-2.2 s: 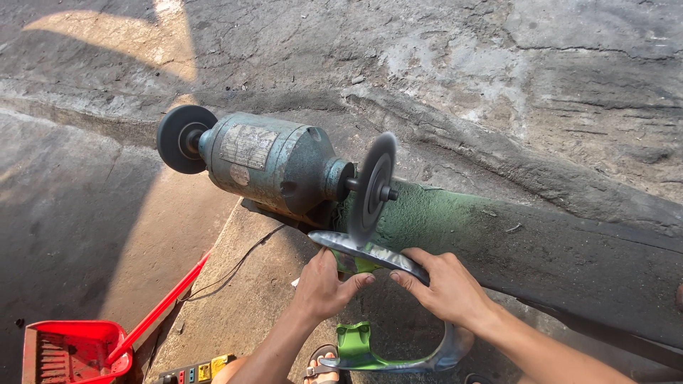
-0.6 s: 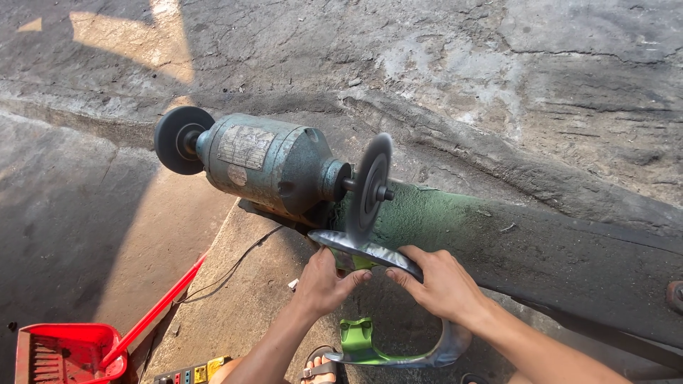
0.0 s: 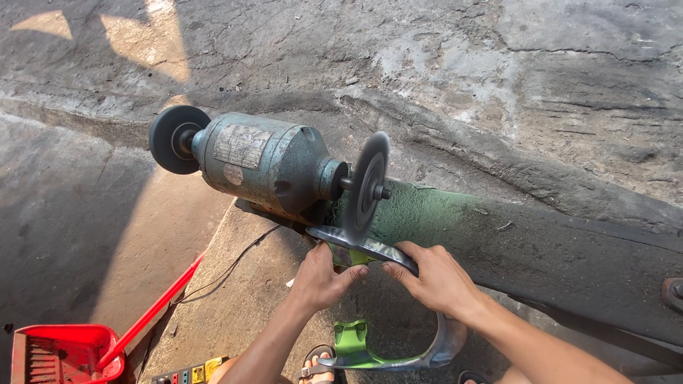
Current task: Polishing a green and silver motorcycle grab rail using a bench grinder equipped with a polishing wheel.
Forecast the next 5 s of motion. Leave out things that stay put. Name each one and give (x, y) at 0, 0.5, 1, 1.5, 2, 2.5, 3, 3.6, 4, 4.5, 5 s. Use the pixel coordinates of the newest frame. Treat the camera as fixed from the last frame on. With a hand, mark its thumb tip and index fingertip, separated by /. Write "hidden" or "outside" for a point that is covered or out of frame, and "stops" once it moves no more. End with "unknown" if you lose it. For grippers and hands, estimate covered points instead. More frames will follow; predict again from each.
green and silver motorcycle grab rail: (391, 254) (390, 252) (390, 250) (392, 250) (390, 248) (393, 250) (392, 249) (392, 253) (388, 254) (374, 265) (360, 326)
left hand: (367, 272)/(344, 262) (362, 269)/(344, 261) (362, 269)/(343, 259) (363, 267)/(344, 256) (362, 267)/(342, 257) (366, 270)/(346, 257) (367, 267)/(346, 254) (367, 271)/(346, 260) (363, 272)/(340, 263) (350, 280)/(334, 279) (332, 320)/(324, 286)
right hand: (388, 267)/(397, 265) (389, 263)/(393, 255) (389, 261)/(393, 254) (391, 261)/(395, 253) (389, 259)/(393, 253) (393, 263)/(397, 255) (394, 258)/(397, 251) (391, 263)/(396, 255) (390, 267)/(395, 255) (378, 289)/(383, 266) (379, 355)/(380, 332)

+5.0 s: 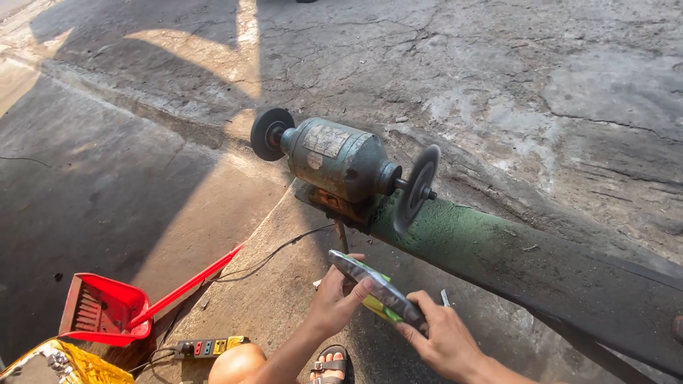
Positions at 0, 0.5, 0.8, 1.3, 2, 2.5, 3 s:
green and silver motorcycle grab rail: (390, 298) (391, 308) (395, 304) (404, 295) stops
left hand: (370, 282)/(365, 260) (354, 262)/(362, 292) (365, 259)/(384, 263) (380, 256)/(386, 262) (384, 249)/(389, 253) stops
right hand: (401, 327)/(404, 309) (394, 333)/(393, 316) (400, 341)/(404, 301) (405, 323)/(411, 292) (405, 318)/(414, 285) (406, 314)/(413, 287) (404, 321)/(416, 293)

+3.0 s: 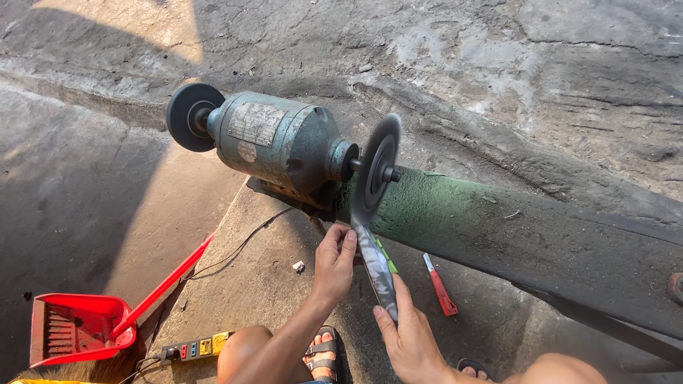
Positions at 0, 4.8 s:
right hand: (381, 312)/(393, 275) outside

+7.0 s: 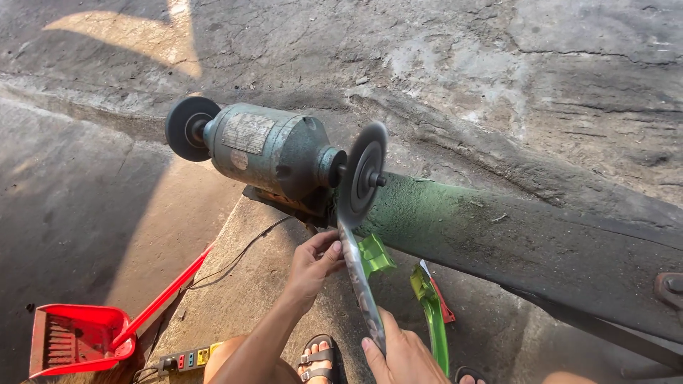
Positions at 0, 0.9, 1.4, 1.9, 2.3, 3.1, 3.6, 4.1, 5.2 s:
green and silver motorcycle grab rail: (363, 293) (355, 292) (353, 286) (348, 278) (348, 273) (345, 285) (343, 302) (344, 310) (354, 303)
left hand: (340, 247)/(344, 234) (336, 244)/(339, 230) (336, 235)/(338, 221) (332, 228)/(336, 216) (331, 224)/(335, 214) (332, 233)/(337, 220) (335, 250)/(340, 235) (335, 266)/(339, 247) (330, 256)/(332, 241)
right hand: (372, 343)/(372, 309) (362, 343)/(371, 304) (358, 330)/(361, 290) (352, 317)/(355, 281) (350, 311)/(353, 280) (345, 338)/(360, 288) (334, 369)/(356, 307) (349, 371)/(355, 325) (359, 358)/(358, 309)

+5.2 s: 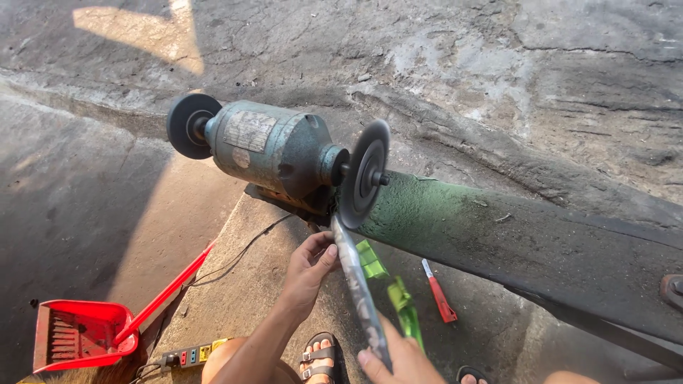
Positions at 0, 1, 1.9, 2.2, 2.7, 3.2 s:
green and silver motorcycle grab rail: (363, 299) (376, 276) (372, 256) (368, 250) (368, 245) (390, 257)
left hand: (338, 252)/(340, 237) (345, 243)/(343, 228) (344, 221)/(348, 210) (339, 219)/(345, 212) (330, 219)/(336, 218) (317, 258)/(322, 247)
right hand: (368, 354)/(366, 305) (383, 310)/(377, 299) (376, 279)/(374, 286) (374, 272)/(380, 286) (380, 266)/(393, 278) (420, 275)/(398, 261)

